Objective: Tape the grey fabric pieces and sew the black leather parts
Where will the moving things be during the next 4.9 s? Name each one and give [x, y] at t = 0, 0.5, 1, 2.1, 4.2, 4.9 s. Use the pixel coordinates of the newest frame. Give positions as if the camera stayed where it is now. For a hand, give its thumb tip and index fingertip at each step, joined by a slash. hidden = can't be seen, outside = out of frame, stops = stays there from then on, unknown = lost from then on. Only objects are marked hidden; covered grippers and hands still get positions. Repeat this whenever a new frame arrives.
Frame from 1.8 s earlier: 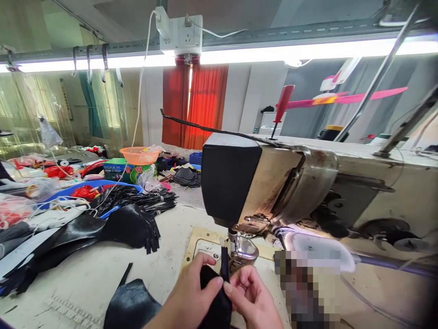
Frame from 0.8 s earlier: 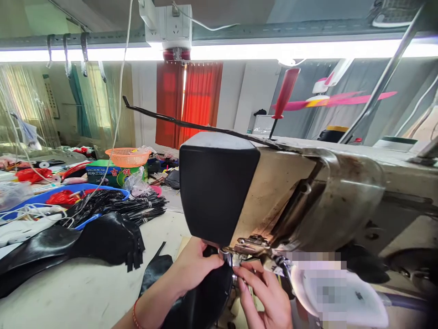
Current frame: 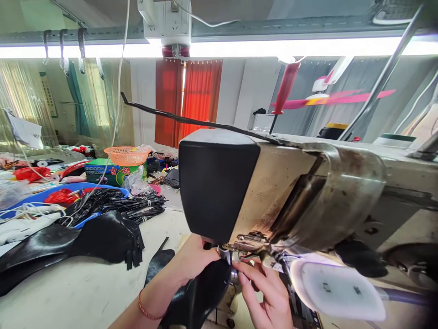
black leather piece with straps: [202, 294] [192, 294] [197, 293] [203, 289] [209, 263] [227, 282]
left hand: [235, 250]/[238, 238] [213, 287]/[221, 265] [214, 285]/[221, 263] [219, 268]/[217, 254] [230, 293]/[237, 306] [224, 284]/[232, 289]

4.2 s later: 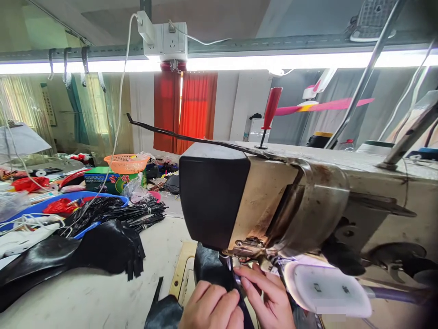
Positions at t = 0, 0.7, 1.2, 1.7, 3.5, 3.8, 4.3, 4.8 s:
black leather piece with straps: [210, 271] [228, 288] [228, 291] [228, 295] [227, 275] [227, 273] [223, 269] [224, 271]
left hand: [231, 300]/[239, 313] [224, 290]/[233, 296] [217, 280]/[230, 287] [219, 286]/[232, 292] [226, 285]/[230, 296] [224, 282]/[226, 297] [222, 277]/[218, 292] [219, 278]/[219, 294]

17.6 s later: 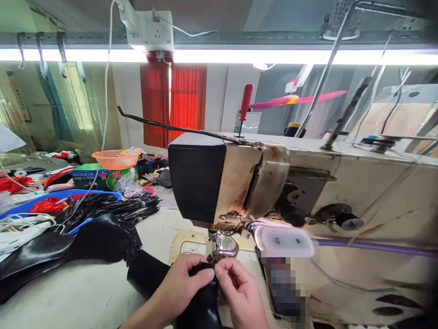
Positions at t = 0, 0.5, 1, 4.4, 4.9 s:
black leather piece with straps: [198, 300] [207, 272] [207, 268] [201, 267] [201, 263]
left hand: [215, 270]/[213, 278] [218, 242]/[225, 245] [217, 242]/[227, 238] unknown
right hand: [216, 267]/[215, 276] [227, 260]/[217, 252] [225, 261]/[217, 252] [231, 255]/[223, 246] [233, 253]/[224, 246]

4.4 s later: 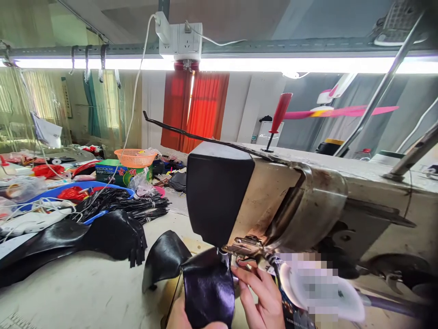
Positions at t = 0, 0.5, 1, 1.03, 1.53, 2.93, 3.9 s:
black leather piece with straps: [205, 288] [206, 284] [206, 274] [206, 274] [206, 270] [205, 256] [204, 255]

